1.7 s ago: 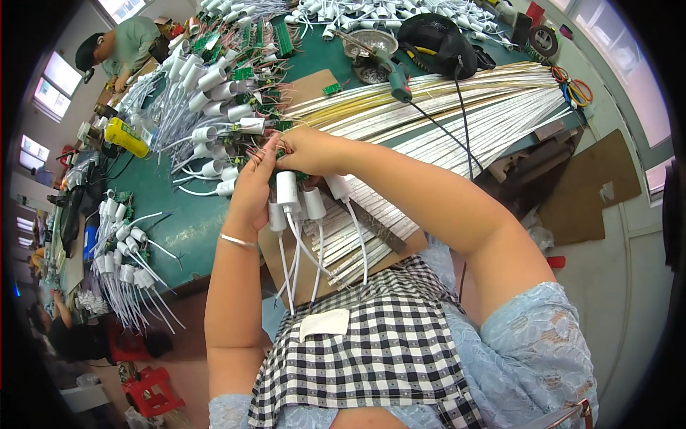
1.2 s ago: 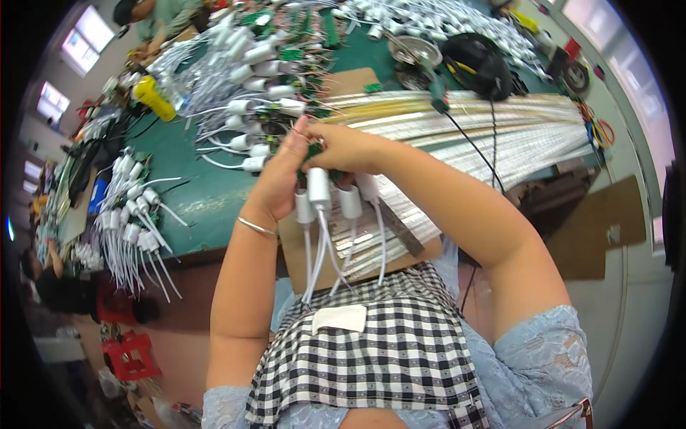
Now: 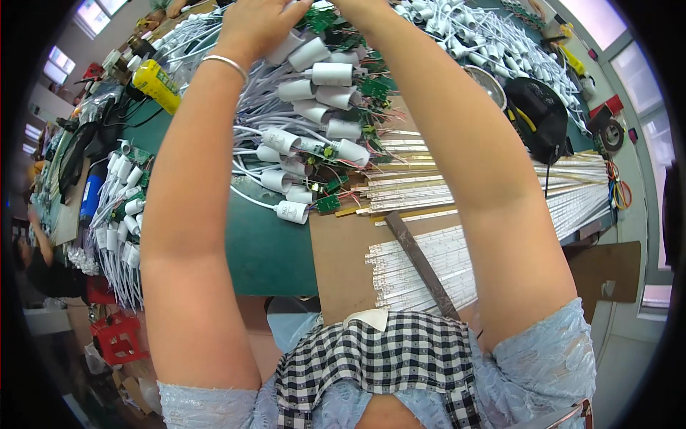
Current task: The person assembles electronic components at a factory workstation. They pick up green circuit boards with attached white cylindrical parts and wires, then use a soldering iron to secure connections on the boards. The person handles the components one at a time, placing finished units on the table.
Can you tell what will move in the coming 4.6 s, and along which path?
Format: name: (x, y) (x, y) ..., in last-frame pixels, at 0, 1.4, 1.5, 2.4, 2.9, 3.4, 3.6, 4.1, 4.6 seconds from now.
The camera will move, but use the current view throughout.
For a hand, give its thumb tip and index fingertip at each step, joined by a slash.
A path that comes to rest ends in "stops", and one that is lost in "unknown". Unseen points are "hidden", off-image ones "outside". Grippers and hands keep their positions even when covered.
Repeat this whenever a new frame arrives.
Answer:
green soldering gun: hidden (613, 244) (639, 270) (544, 290) (534, 298) (538, 300) (542, 305) (531, 318) (470, 319)
white socket with circuit board and wire: (292, 211) (292, 211) (292, 211) (292, 211) (292, 211) (299, 231) (302, 240) (311, 262) (332, 322)
brown cardboard work board: (345, 252) (345, 252) (345, 252) (336, 258) (353, 280) (361, 304) stops
left hand: (299, 4)/outside (399, 313)/(405, 269) (393, 327)/(403, 285) (334, 311)/(309, 274) (349, 323)/(324, 285) (332, 228)/(328, 212) (334, 215)/(334, 206) (344, 287)/(351, 282) (380, 341)/(380, 340)
right hand: outside (595, 232)/(613, 222) (625, 260)/(639, 256) (519, 295)/(540, 274) (500, 307)/(524, 286) (512, 317)/(533, 293) (513, 322)/(533, 298) (503, 339)/(512, 300) (435, 348)/(434, 332)

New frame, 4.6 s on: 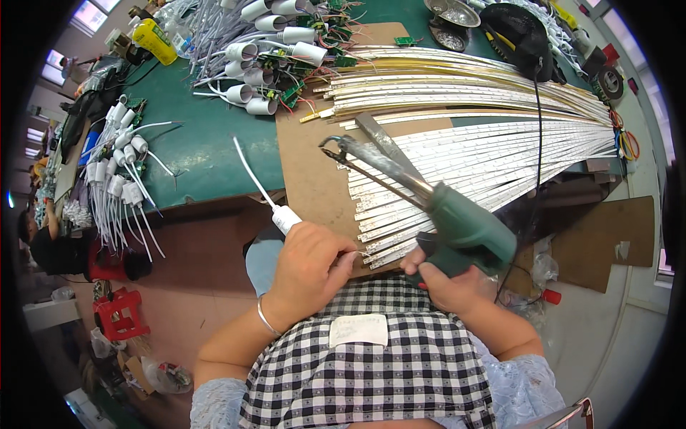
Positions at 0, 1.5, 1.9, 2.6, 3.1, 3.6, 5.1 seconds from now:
green soldering gun: (461, 225) (434, 195) (451, 199) (478, 306) (471, 304) (492, 287) (435, 230)
white socket with circuit board and wire: (286, 220) (284, 228) (292, 233) (293, 241) (292, 243) (291, 243) (286, 239)
left hand: (347, 255)/(346, 251) (346, 268)/(350, 263) (350, 272)/(357, 270) (351, 272)/(359, 267) (352, 274)/(358, 267) (353, 272)/(357, 269) (354, 267)/(357, 264)
right hand: (418, 267)/(416, 246) (401, 248)/(407, 210) (413, 250)/(410, 221) (460, 318)/(457, 304) (453, 320)/(456, 296) (467, 304)/(466, 272) (417, 262)/(403, 220)

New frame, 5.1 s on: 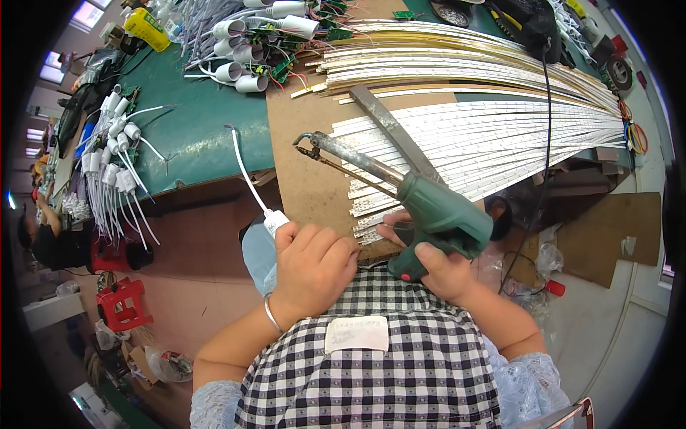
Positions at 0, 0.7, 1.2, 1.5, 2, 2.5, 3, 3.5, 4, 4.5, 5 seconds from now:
green soldering gun: (437, 212) (436, 210) (499, 271) (487, 294) (475, 293) (496, 220) (451, 205) (461, 204) (538, 224) (528, 227) (535, 228)
white socket with circuit board and wire: (277, 222) (279, 220) (278, 220) (278, 219) (278, 219) (278, 218) (277, 218) (277, 219) (290, 227) (287, 236) (285, 231)
brown cardboard work board: (309, 177) (309, 177) (309, 177) (309, 177) (309, 177) (309, 177) (309, 177) (309, 177) (309, 177) (316, 166) (317, 164)
right hand: (416, 248)/(402, 202) (413, 247)/(401, 203) (469, 279)/(459, 259) (463, 303)/(464, 286) (459, 304)/(462, 283) (475, 256)/(464, 200) (430, 240)/(419, 189) (444, 241)/(429, 192) (518, 239)/(522, 205) (504, 238)/(516, 198) (511, 237)/(522, 200)

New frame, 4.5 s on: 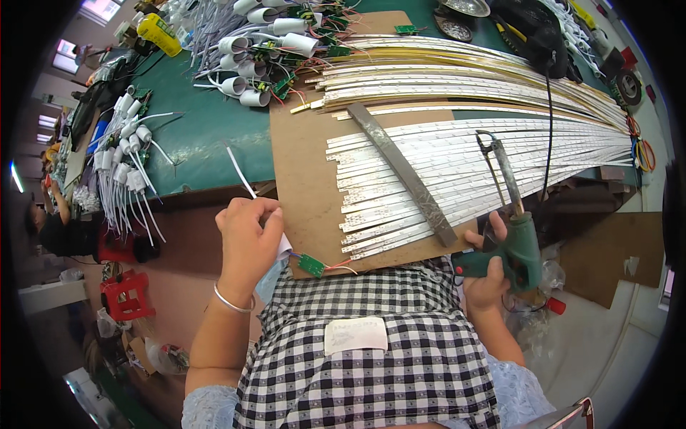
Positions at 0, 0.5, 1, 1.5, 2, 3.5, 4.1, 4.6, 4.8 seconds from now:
green soldering gun: (521, 247) (528, 248) (538, 245) (551, 240) (546, 236) (440, 256) stops
white socket with circuit board and wire: (282, 245) (280, 240) (289, 240) (298, 248) (296, 243) hidden hidden hidden hidden
brown cardboard work board: (308, 182) (310, 180) (314, 177) (321, 189) (329, 181) (324, 181) stops
left hand: (278, 214)/(278, 212) (289, 225)/(286, 214) (303, 233)/(298, 219) (312, 236)/(310, 211) (298, 240)/(306, 219) (340, 274)/(344, 258) (341, 278)/(343, 268) (343, 264)/(343, 260) (342, 263)/(343, 259)
right hand: (495, 257)/(511, 216) (502, 256)/(517, 218) (515, 253)/(527, 221) (529, 246)/(534, 215) (524, 244)/(537, 211) (407, 270)/(393, 249) (408, 269)/(393, 256) stops

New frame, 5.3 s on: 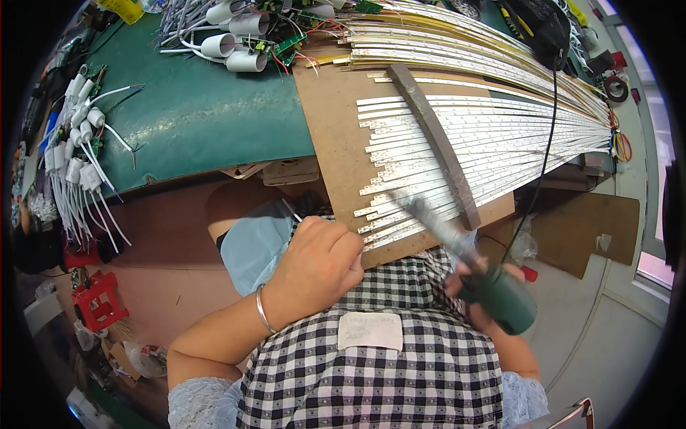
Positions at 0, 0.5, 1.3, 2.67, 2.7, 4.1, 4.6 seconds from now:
green soldering gun: (498, 293) (475, 306) (501, 293) (530, 263) (531, 264) (445, 223) (457, 218)
white socket with circuit board and wire: (219, 45) (219, 45) (219, 45) hidden hidden (280, 234) (312, 266)
left hand: (351, 255)/(355, 252) (350, 256)/(353, 253) (348, 255)/(351, 254) (250, 55)/(260, 39) (252, 53)/(261, 35) (343, 250)/(341, 247) (318, 244)/(337, 224)
right hand: (471, 285)/(459, 272) (456, 313)/(466, 283) (479, 298)/(469, 282) (521, 286)/(496, 248) (520, 286)/(494, 247) (427, 261)/(409, 195) (441, 254)/(422, 195)

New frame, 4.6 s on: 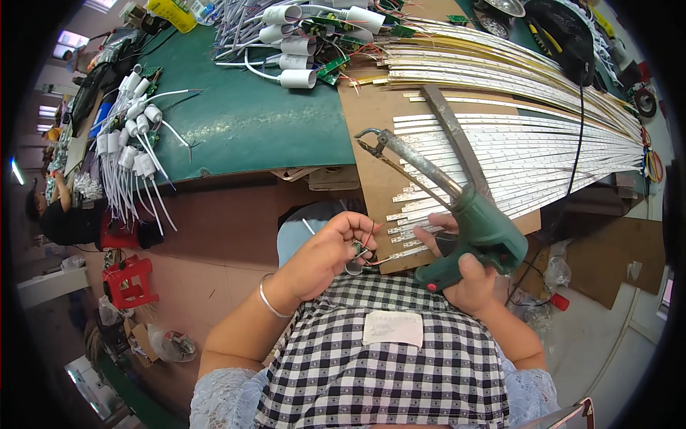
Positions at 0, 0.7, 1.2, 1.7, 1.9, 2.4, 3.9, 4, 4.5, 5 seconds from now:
green soldering gun: (482, 227) (423, 268) (430, 267) (469, 230) (459, 236) (534, 245) (505, 309) (502, 308) (491, 308) (490, 312)
white socket with circuit board and wire: (348, 261) (382, 294) (390, 301) (385, 295) (382, 295) (282, 222) hidden hidden hidden hidden
left hand: (356, 242)/(375, 227) (400, 263)/(406, 202) (413, 271)/(408, 204) (403, 265)/(412, 210) (411, 264)/(415, 209) (354, 261)/(372, 243) (382, 246)/(377, 245) stops
right hand: (464, 258)/(453, 205) (402, 269)/(444, 222) (410, 266)/(445, 234) (417, 252)/(421, 237) (416, 254)/(421, 239) (478, 257)/(482, 246) (477, 317)/(476, 302) (475, 317)/(474, 301) (473, 318)/(473, 293) (470, 321)/(474, 297)

